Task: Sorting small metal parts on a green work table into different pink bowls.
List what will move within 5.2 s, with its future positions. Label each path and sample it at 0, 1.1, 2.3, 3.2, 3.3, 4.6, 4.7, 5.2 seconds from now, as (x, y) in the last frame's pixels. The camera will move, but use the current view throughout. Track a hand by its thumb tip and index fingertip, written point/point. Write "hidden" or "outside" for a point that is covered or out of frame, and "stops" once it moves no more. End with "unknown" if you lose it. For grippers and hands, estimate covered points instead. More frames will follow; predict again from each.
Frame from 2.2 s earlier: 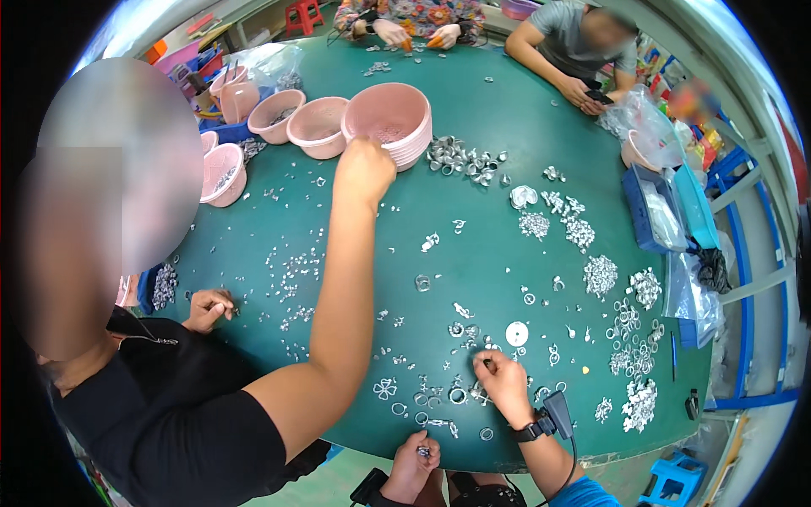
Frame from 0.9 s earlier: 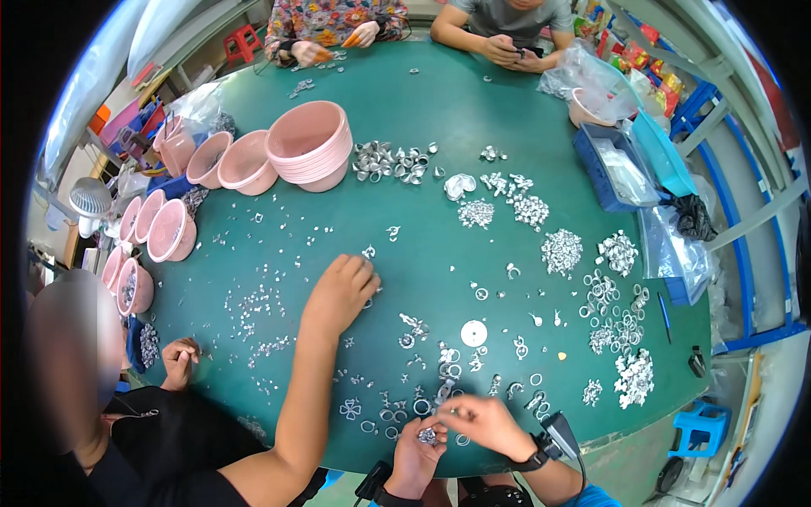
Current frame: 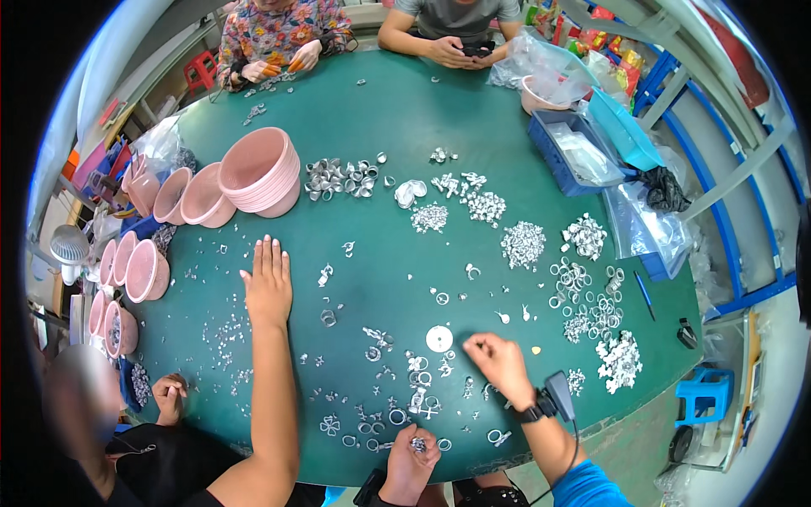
handful of small silver metal parts: (418, 445) (495, 422) (505, 424) (515, 411) (512, 411) (482, 418) (479, 419) (487, 418)
thin silver ring: (513, 378) (513, 378) (513, 378) (513, 378) (513, 378) (495, 358) (498, 374) (501, 379)
left hand: (413, 425)/(427, 437) (481, 408)/(499, 408) (498, 408)/(511, 414) (504, 397)/(519, 402) (504, 398)/(519, 402) (475, 404)/(487, 410) (470, 405)/(483, 410) (479, 405)/(491, 411)
right hand: (471, 349)/(473, 344) (508, 405)/(506, 397) (521, 353)/(522, 351) (536, 328)/(538, 322) (535, 322)/(537, 316) (496, 369)/(501, 354) (502, 377)/(506, 363) (494, 353)/(500, 352)

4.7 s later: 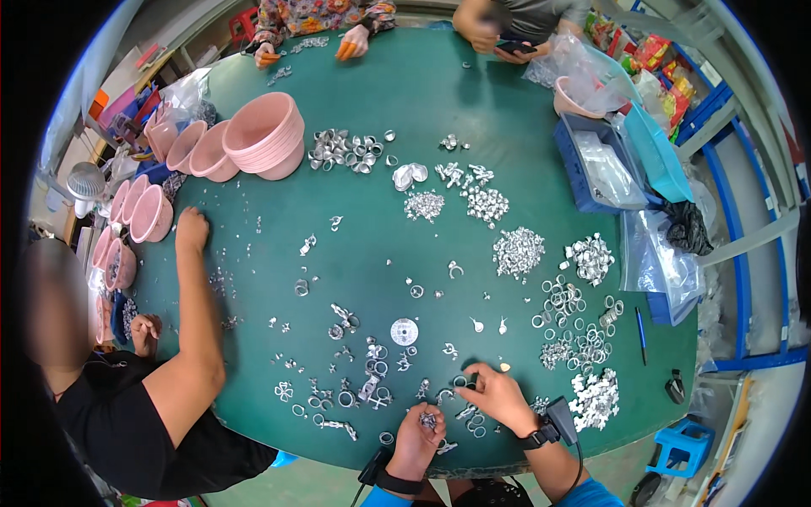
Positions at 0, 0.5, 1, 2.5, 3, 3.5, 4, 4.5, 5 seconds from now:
handful of small silver metal parts: (428, 421) (437, 422) (400, 426) (407, 441) (415, 438) (440, 455) (427, 456) (395, 456) (365, 455)
left hand: (423, 404)/(435, 413) (433, 407)/(442, 416) (396, 407)/(404, 425) (402, 422)/(410, 441) (411, 419)/(419, 437) (440, 427)/(443, 449) (428, 436)/(417, 461) (358, 428)/(357, 444) (347, 419)/(346, 432)
right hand: (462, 384)/(471, 370) (460, 358)/(467, 357) (456, 395)/(458, 392) (463, 378)/(467, 375) (460, 381)/(468, 378) (517, 400)/(489, 403) (539, 415)/(521, 406) (521, 463)/(514, 463) (501, 425)/(492, 419)

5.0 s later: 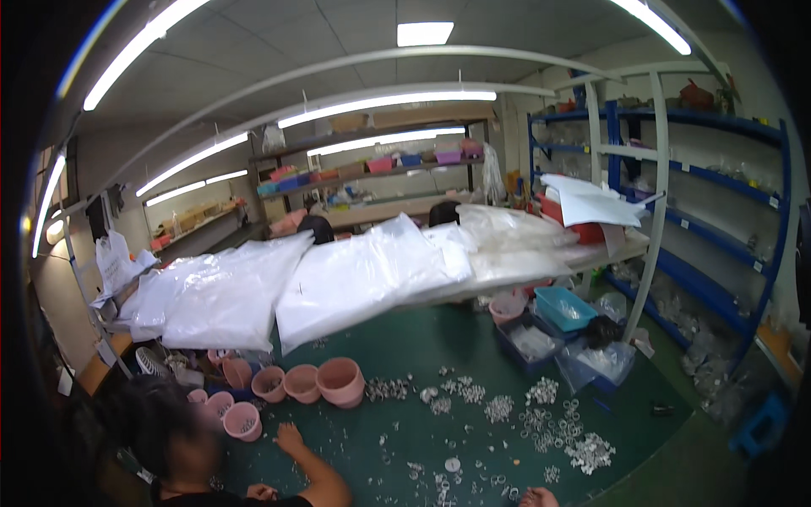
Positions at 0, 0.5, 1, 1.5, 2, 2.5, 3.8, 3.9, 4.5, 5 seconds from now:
left hand: outside outside outside (295, 452)/(295, 441) (320, 463)/(316, 455) outside outside outside outside outside
right hand: (528, 491)/(520, 491) (539, 505)/(535, 506) (545, 493)/(535, 494) (498, 411)/(492, 413) (503, 426)/(496, 429) outside (548, 464)/(547, 478) (540, 466)/(541, 478) (538, 480)/(542, 477) (547, 501)/(551, 500)

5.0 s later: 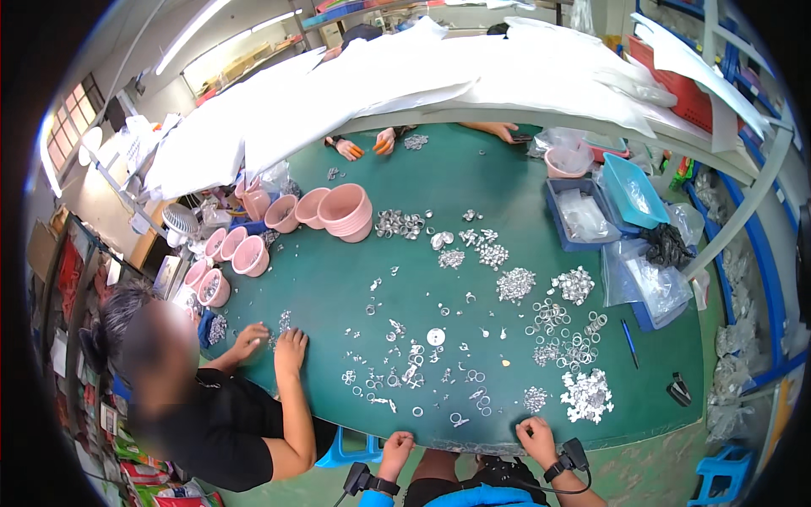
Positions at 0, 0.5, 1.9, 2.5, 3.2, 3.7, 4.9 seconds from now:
left hand: (408, 436)/(410, 435) (423, 425)/(418, 430) (431, 427)/(425, 434) (433, 425)/(426, 432) (433, 426)/(427, 432) (420, 371)/(418, 370) (399, 376)/(399, 379)
right hand: (518, 428)/(523, 428) (467, 414)/(469, 410) (422, 381)/(420, 376) (420, 370)/(420, 369) (393, 379)/(393, 375) (422, 383)/(419, 379) (412, 373)/(413, 366)

